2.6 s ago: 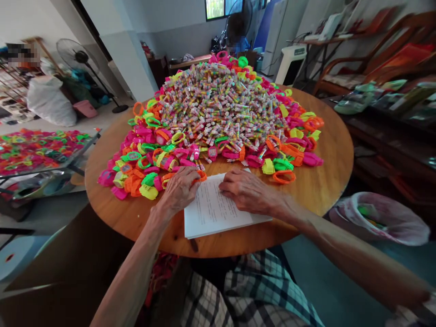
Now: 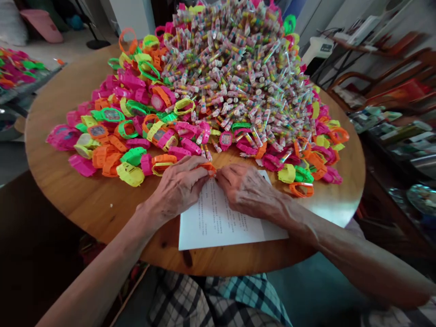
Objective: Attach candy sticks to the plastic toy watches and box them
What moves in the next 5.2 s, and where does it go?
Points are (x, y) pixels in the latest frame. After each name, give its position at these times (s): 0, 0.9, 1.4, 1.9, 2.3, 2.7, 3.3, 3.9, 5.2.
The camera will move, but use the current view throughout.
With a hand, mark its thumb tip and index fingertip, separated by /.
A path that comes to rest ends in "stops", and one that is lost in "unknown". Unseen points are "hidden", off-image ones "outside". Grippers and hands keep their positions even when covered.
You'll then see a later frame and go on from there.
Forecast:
orange toy watch: (210, 169) (174, 155) hidden hidden hidden hidden hidden hidden hidden
wrapped candy stick: (215, 175) (201, 161) hidden hidden hidden hidden hidden hidden hidden
yellow toy watch: (161, 168) (161, 168) (161, 168) (161, 168) (161, 168) (161, 168) (172, 166) (205, 171) (217, 163)
wrapped candy stick: hidden hidden (204, 153) (204, 153) (204, 153) (204, 153) (206, 154) (230, 182) (227, 191)
left hand: (208, 175)/(213, 177) (181, 168)/(183, 167) unknown
right hand: (224, 184)/(222, 186) (231, 163)/(230, 170) (213, 161)/(208, 162) (213, 160)/(206, 160) (214, 160)/(206, 162) (215, 160)/(209, 164) (221, 160)/(216, 166) (243, 199)/(234, 195) (234, 198)/(228, 196)

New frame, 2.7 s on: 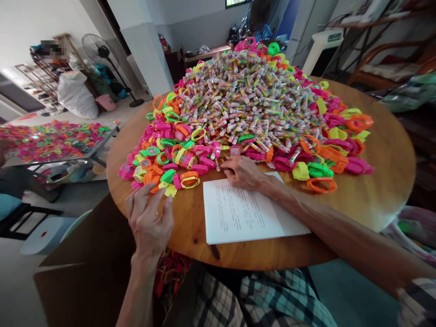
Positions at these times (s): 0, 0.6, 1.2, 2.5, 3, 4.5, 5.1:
yellow toy watch: (190, 182) (194, 179) (218, 179) (226, 171) (220, 176) (225, 179) (225, 178)
wrapped candy stick: (219, 165) (220, 165) (243, 186) (242, 193) (239, 185) (233, 181) (233, 180)
left hand: (169, 198)/(167, 189) (188, 178)/(190, 180) (212, 179)/(215, 178) (232, 172)/(231, 161) (223, 180)/(225, 171) stops
right hand: (228, 170)/(224, 174) (232, 168)/(229, 175) (256, 199)/(248, 197) (248, 198)/(243, 198) (244, 189)/(241, 189) (243, 189)/(242, 193) (242, 191)/(243, 196)

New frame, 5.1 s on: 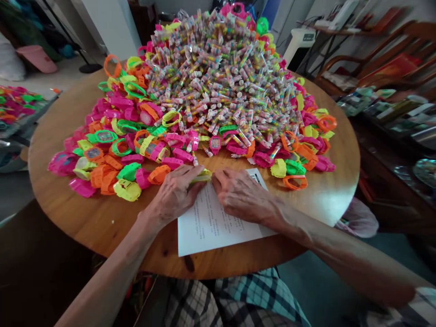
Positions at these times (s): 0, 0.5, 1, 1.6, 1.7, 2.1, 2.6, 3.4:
yellow toy watch: (202, 175) (203, 174) outside hidden hidden hidden hidden hidden
wrapped candy stick: (211, 178) (210, 178) (50, 253) hidden hidden hidden hidden hidden
orange toy watch: (159, 174) (159, 174) (159, 174) (160, 177) (162, 177) (184, 168) (187, 171) (192, 176)
wrapped candy stick: hidden hidden (193, 157) (218, 189) (217, 190) (215, 184) (216, 186) (207, 180)
left hand: (202, 180)/(206, 168) (199, 179)/(204, 170) (11, 283)/outside (162, 173)/(157, 177) (165, 170)/(159, 177) (184, 168)/(178, 147) (185, 172)/(185, 159) (197, 172)/(190, 178)
right hand: (221, 191)/(222, 195) (217, 185)/(220, 190) (206, 165)/(197, 169) (225, 191)/(221, 191) (225, 194)/(222, 195) (221, 189)/(218, 189) (222, 190)/(217, 188) (212, 183)/(209, 182)

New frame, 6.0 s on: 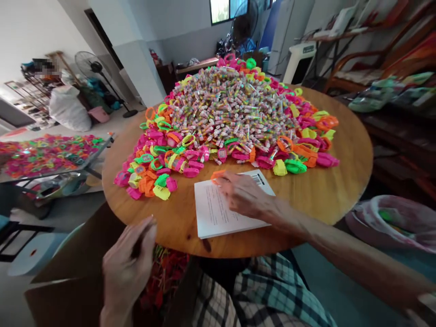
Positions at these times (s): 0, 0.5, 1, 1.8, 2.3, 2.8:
orange toy watch: (219, 177) (208, 182) stops
wrapped candy stick: hidden hidden (215, 161) (218, 180) (217, 181) (215, 182)
left hand: (152, 233)/(155, 215) (202, 180)/(205, 175) (204, 182)/(206, 174) stops
right hand: (229, 190)/(219, 187) (220, 170)/(220, 172) (222, 168)/(224, 171) (223, 182)/(224, 185) (222, 181)/(223, 188) (220, 183)/(218, 188)

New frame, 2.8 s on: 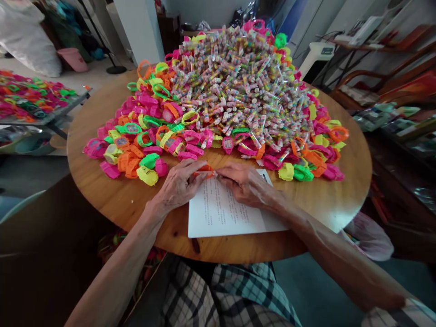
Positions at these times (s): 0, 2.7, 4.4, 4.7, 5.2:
left hand: (205, 174)/(208, 164) (206, 174)/(208, 168) (98, 226)/(76, 218) (140, 177)/(138, 184) (142, 180)/(140, 186)
right hand: (222, 178)/(217, 181) (237, 66)/(198, 90) unknown

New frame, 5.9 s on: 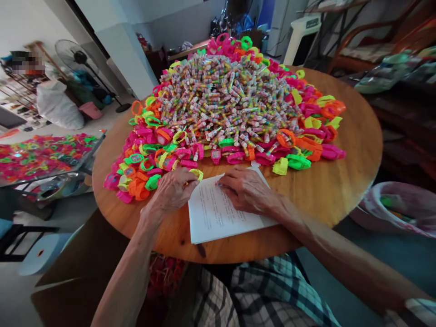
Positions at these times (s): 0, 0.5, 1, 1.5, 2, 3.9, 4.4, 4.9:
wrapped candy stick: (219, 184) (217, 185) (213, 181) (210, 180) (209, 181) hidden hidden hidden
pink toy watch: (163, 187) (163, 187) (163, 187) (163, 187) (163, 187) (163, 187) (161, 188) (177, 182)
left hand: (195, 182)/(194, 189) (201, 183)/(205, 183) (202, 185)/(206, 185) (202, 186)/(206, 185) (201, 185)/(207, 185) (113, 255)/(108, 249) (163, 184)/(162, 191) (177, 189)/(177, 187)
right hand: (223, 186)/(220, 185) (220, 187)/(221, 187) (215, 184)/(217, 183) (214, 181)/(211, 181) (213, 183)/(210, 183) (235, 156)/(231, 158) (221, 192)/(225, 194) (227, 192)/(226, 192)

